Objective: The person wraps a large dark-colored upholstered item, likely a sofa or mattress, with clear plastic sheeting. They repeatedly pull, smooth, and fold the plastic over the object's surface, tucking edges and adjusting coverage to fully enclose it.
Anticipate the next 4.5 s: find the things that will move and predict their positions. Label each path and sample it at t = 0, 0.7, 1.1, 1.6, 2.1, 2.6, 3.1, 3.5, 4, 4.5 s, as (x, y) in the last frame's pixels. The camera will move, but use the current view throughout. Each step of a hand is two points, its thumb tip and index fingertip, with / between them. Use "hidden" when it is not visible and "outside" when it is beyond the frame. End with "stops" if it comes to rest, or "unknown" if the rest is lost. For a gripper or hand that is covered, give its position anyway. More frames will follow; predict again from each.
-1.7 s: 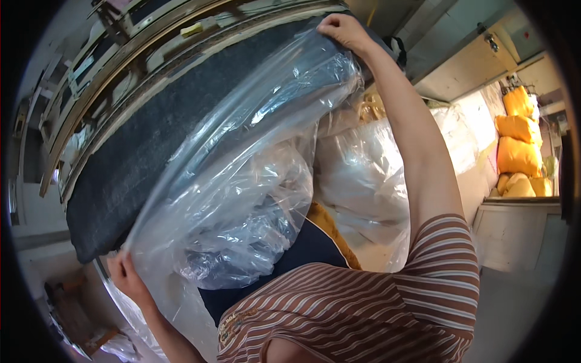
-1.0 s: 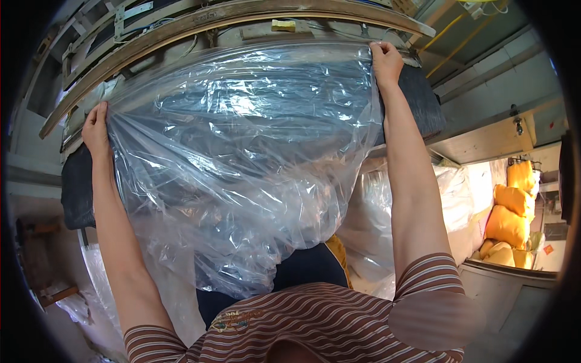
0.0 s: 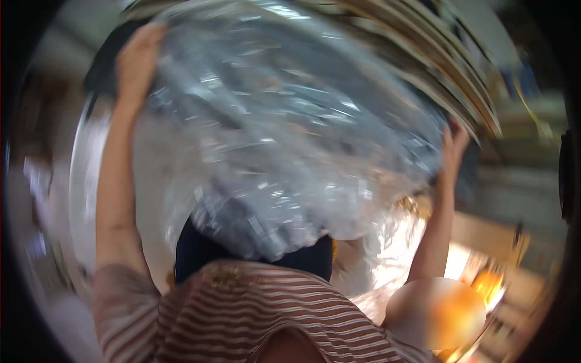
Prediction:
clear plastic bag: (286, 132) (292, 154) (272, 145) (234, 140) (130, 213) (139, 215) (157, 206) (148, 172) hidden hidden
large clear plastic sheet: hidden hidden hidden hidden hidden hidden hidden hidden (372, 236) (381, 249)
left hand: (157, 32)/(160, 29) (215, 136)/(210, 142) (237, 140)/(234, 143) (216, 180)/(215, 178) (72, 301)/(70, 303) (77, 233)/(72, 224) (157, 266)/(153, 260) (132, 224)/(135, 224) (121, 171)/(121, 172) (236, 102)/(248, 89)
right hand: (446, 127)/(453, 119) (342, 217)/(349, 186) (317, 184)/(312, 155) (202, 175)/(181, 155) (232, 95)/(204, 74) (404, 102)/(404, 89) (441, 164)/(445, 145) (437, 220)/(445, 217) (392, 240)/(393, 249) (399, 268)/(397, 266)

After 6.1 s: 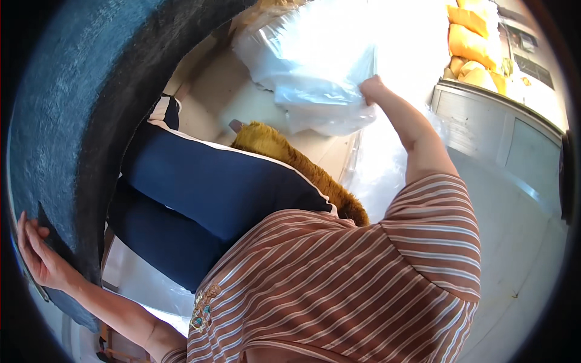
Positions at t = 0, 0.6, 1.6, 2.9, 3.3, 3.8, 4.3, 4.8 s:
large clear plastic sheet: (318, 73) (296, 51) (307, 45) (196, 95) (165, 226) (149, 327) outside (144, 343)
right hand: (371, 102)/(368, 93) outside (347, 20)/(344, 19) unknown

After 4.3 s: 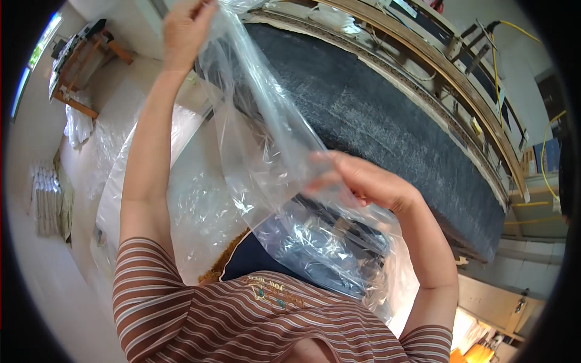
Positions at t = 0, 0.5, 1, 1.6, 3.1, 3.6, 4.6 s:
large clear plastic sheet: (295, 204) (308, 210) (380, 229) (437, 226) (390, 175) stops
clear plastic sheet: (127, 168) (127, 168) hidden hidden (137, 175) (142, 216) (364, 199)
left hand: (214, 6)/(212, 2) (236, 51)/(229, 48) (244, 46)/(253, 38) (219, 46)/(213, 31) (143, 158)/(148, 159) (245, 318)/(257, 309) (355, 112)/outside
right hand: (338, 161)/(316, 162) (405, 245)/(407, 242) (479, 307)/(478, 309) (499, 217)/(498, 218) (469, 132)/(465, 115) (174, 179)/(175, 173) (493, 324)/(494, 307)

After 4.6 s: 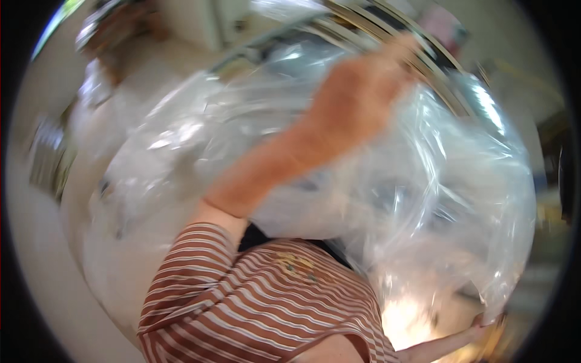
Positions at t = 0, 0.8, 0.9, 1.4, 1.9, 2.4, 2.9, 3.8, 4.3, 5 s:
clear plastic sheet: (381, 172) (433, 269) (430, 256) (406, 173) (365, 193) (363, 180) (362, 169) (342, 154) (352, 165) (391, 202)
left hand: (411, 82)/(413, 49) (468, 230)/(467, 228) (429, 215)/(434, 214) outside (325, 106)/(326, 80) (311, 60)/(302, 55) (310, 57)/(305, 55) (296, 36)/(293, 35) (298, 27)/(293, 29) (260, 29)/(254, 27)
right hand: (484, 299)/(482, 287) (463, 242)/(463, 233) (477, 257)/(475, 250) (491, 220)/(487, 225) (460, 217)/(462, 224) (458, 219)/(460, 226) (457, 220)/(460, 224) (437, 266)/(436, 265) (448, 279)/(448, 276) (479, 217)/(478, 218)

